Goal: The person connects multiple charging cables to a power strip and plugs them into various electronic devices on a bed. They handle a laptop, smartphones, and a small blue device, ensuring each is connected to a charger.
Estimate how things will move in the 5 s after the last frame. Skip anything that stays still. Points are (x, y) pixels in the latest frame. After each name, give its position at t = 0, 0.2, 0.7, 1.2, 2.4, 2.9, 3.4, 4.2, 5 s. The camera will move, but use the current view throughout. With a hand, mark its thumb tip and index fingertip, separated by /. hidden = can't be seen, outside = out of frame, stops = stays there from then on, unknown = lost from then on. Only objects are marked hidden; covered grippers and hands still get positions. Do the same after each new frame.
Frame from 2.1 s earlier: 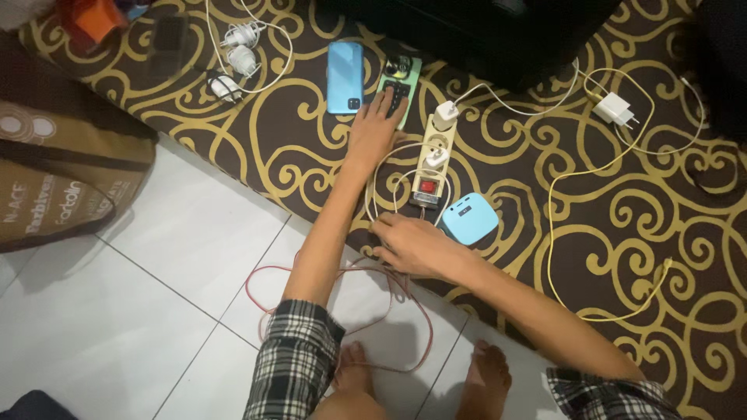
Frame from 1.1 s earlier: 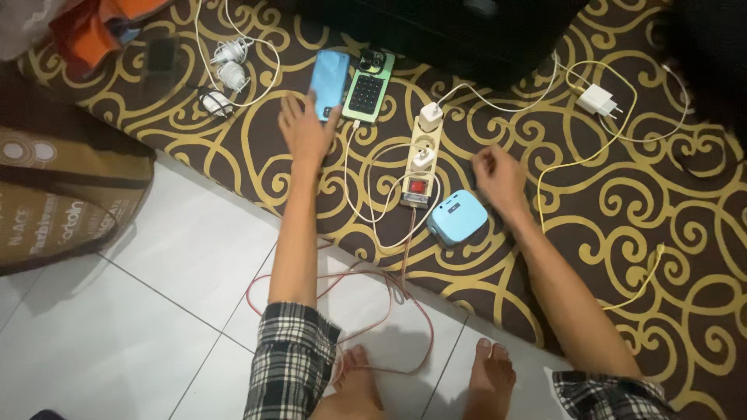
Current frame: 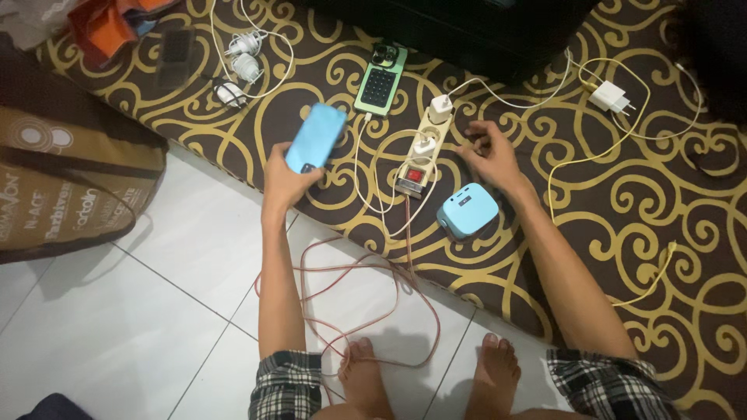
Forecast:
light blue smartphone: (315, 139) (322, 146) (319, 144) (318, 158) (347, 154) (353, 157) (296, 160) stops
left hand: (322, 174)/(293, 146) (310, 184)/(294, 140) (331, 167)/(297, 115) (331, 189)/(301, 137) (336, 160)/(350, 154) (341, 154)/(358, 157) (302, 157)/(294, 161) (268, 138)/(265, 139) (268, 151)/(261, 133)
right hand: (459, 152)/(471, 125) (464, 154)/(469, 131) (465, 154)/(465, 134) (469, 153)/(465, 133) (386, 172)/(379, 178) (385, 173)/(377, 178) (417, 172)/(413, 163) (469, 156)/(475, 164) (467, 132)/(473, 137)

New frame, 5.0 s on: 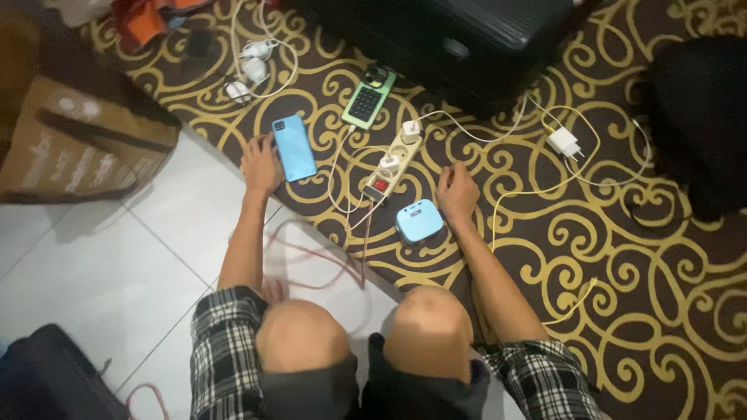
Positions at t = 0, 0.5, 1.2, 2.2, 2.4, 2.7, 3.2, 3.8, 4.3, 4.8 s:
white charger with thick white cable: (278, 42) (278, 42) (357, 159) (412, 151) (413, 154) (411, 163) (410, 168) (418, 171) stops
left hand: (274, 153)/(271, 137) (286, 114)/(281, 104) (291, 162)/(309, 153) outside outside/(235, 3) outside/(236, 5) (332, 77)/(331, 72) (360, 91)/(361, 91) (336, 64)/(339, 65) (333, 84)/(333, 68)
right hand: (446, 168)/(451, 174) (445, 186)/(449, 191) (329, 184)/(334, 163) (414, 153)/(409, 145) (411, 158)/(407, 150) (410, 166)/(407, 161) (380, 177)/(378, 98) (470, 83)/(505, 32) (540, 66)/(560, 39) (430, 84)/(425, 85)

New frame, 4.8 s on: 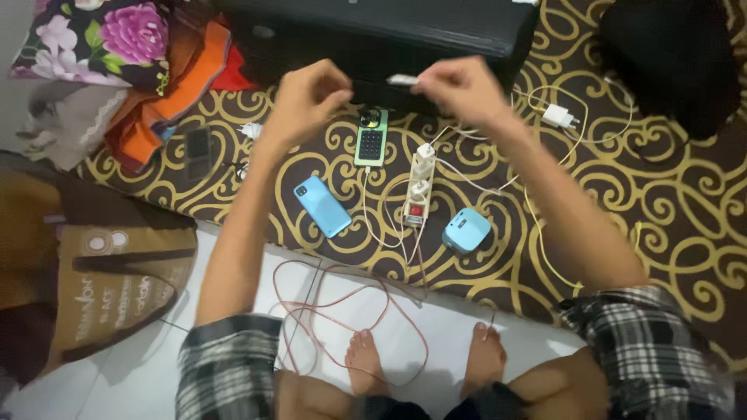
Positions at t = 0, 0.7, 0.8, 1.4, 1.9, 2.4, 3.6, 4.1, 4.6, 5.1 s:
light blue smartphone: (322, 207) (320, 209) (324, 217) (322, 225) (319, 224) (318, 230) (324, 221) (324, 218) (319, 215) (312, 200)
white charger with thick white cable: (423, 168) (436, 163) (450, 171) (455, 168) (451, 171) (451, 173) (446, 169) (446, 170) (446, 172) (455, 175)
left hand: (347, 100)/(344, 89) (322, 228)/(337, 193) (325, 235)/(336, 195) (323, 241)/(334, 201) (323, 245)/(332, 202) (323, 258)/(338, 212) (323, 251)/(339, 206) (323, 251)/(340, 205) (325, 253)/(342, 209) (316, 240)/(337, 196)
right hand: (424, 80)/(419, 84) (365, 206)/(363, 217) (362, 221)/(360, 235) (357, 231)/(357, 246) (357, 232)/(355, 247) (357, 239)/(360, 255) (358, 232)/(356, 245) (358, 231)/(357, 246) (359, 235)/(363, 249) (370, 229)/(366, 242)

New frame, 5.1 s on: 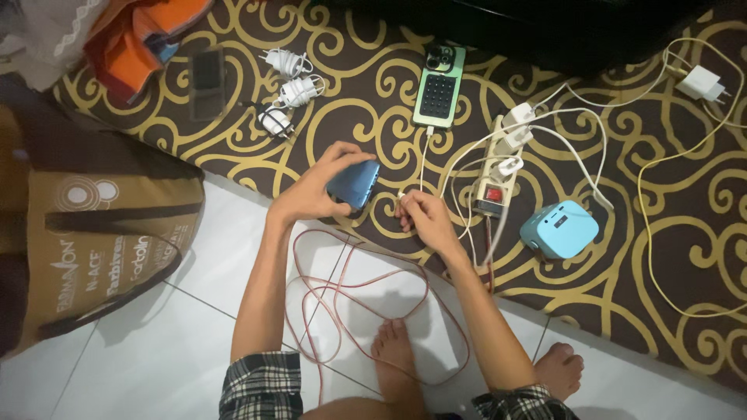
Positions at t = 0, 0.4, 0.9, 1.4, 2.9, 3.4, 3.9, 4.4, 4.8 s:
light blue smartphone: (351, 184) (350, 182) (355, 176) (421, 122) stops
white charger with thick white cable: (517, 136) (515, 137) (515, 136) (544, 124) outside outside (413, 59) (439, 75) (439, 75)
white charger with yellow cable: (702, 84) (702, 84) (702, 84) (702, 84) (702, 84) (702, 84) (702, 84) (741, 86) (679, 115)
left hand: (346, 214)/(371, 161) (344, 211)/(373, 161) (344, 206)/(368, 157) (399, 180)/(414, 140) (517, 164)/(536, 126) outside (388, 74)/(372, 44) (480, 163)/(483, 120) (519, 202)/(515, 146)
right hand: (405, 197)/(400, 211) (407, 197)/(402, 210) (398, 198)/(394, 203) (530, 195)/(542, 176) outside (456, 7)/outside (497, 112)/(493, 78) (697, 101)/(734, 64) (646, 132)/(681, 103)

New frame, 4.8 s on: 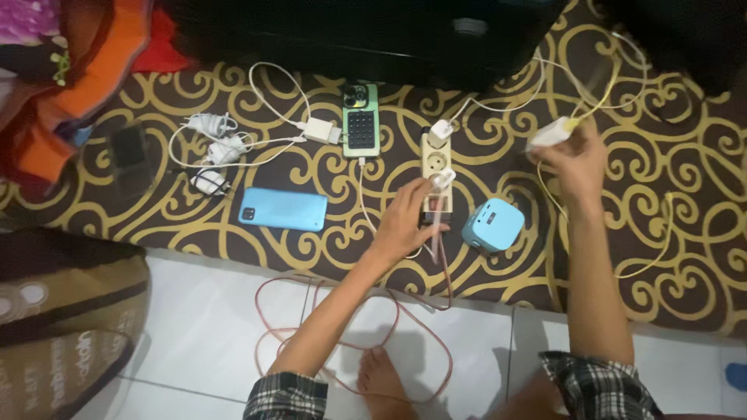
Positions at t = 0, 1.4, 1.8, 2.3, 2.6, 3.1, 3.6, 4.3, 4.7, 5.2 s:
light blue smartphone: (282, 209) (282, 209) (282, 209) (282, 209) (282, 209) (286, 216) (293, 218) stops
white charger with yellow cable: (550, 134) (440, 148) (432, 152) (457, 157) (454, 170) (442, 161) (434, 154) (433, 153) (436, 151) (443, 153)
left hand: (447, 229)/(430, 180) (434, 215)/(412, 175) (471, 216)/(462, 182) (379, 183)/(386, 182) (372, 182)/(369, 176) (309, 241)/(303, 188) (310, 243)/(304, 188) (310, 246)/(306, 190) stops
right hand: (535, 148)/(554, 119) (504, 161)/(518, 146) (551, 160)/(553, 160) (619, 52)/(608, 67) (441, 151)/(446, 130) (353, 206)/(354, 205) (342, 216)/(340, 227) (344, 219)/(347, 230) (346, 216)/(352, 229) (354, 214)/(356, 221)

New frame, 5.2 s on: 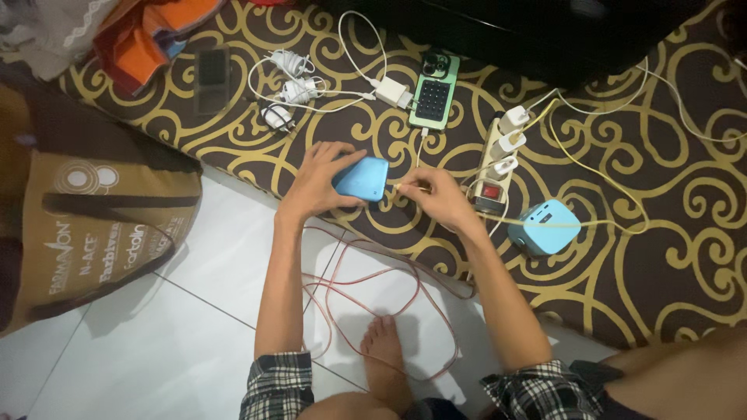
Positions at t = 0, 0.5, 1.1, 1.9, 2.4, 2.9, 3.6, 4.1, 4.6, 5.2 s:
light blue smartphone: (355, 176) (356, 175) (351, 177) (314, 167) (303, 161) (347, 179) (370, 152) (382, 101) stops
white charger with thick white cable: (393, 92) (393, 92) (393, 92) (393, 92) (393, 92) (393, 92) (300, 100) (291, 107) (296, 106) (320, 113)
white charger with yellow cable: (511, 140) (507, 140) (508, 142) (528, 151) (537, 159) (501, 147) stops
white charger wrapped in black cable: (278, 117) (278, 117) (278, 117) (278, 117) (278, 117) (278, 117) (242, 132) (241, 144) (248, 146) (238, 158)
white charger wrapped in white cable: (299, 90) (299, 90) (299, 90) (299, 90) (299, 90) (299, 90) (242, 110) (244, 111) stops
white charger wrapped in white cable: (288, 63) (288, 63) (288, 63) (288, 63) (288, 63) (288, 63) (263, 79) (267, 79) (278, 77) (275, 76)
left hand: (358, 207)/(364, 153) (362, 208)/(368, 152) (363, 213)/(367, 157) (327, 197)/(328, 146) (313, 199)/(329, 148) (337, 208)/(369, 172) (323, 109)/(303, 91) (323, 121)/(307, 107) (318, 120)/(304, 106) (323, 128)/(309, 110)
right hand: (403, 184)/(403, 192) (397, 183)/(397, 185) (393, 185)/(393, 190) (622, 222)/(610, 193) (458, 194)/(457, 187) (345, 227)/(377, 162) (354, 183)/(387, 161) (350, 159)/(357, 139) (435, 153)/(434, 135) (502, 137)/(500, 110)

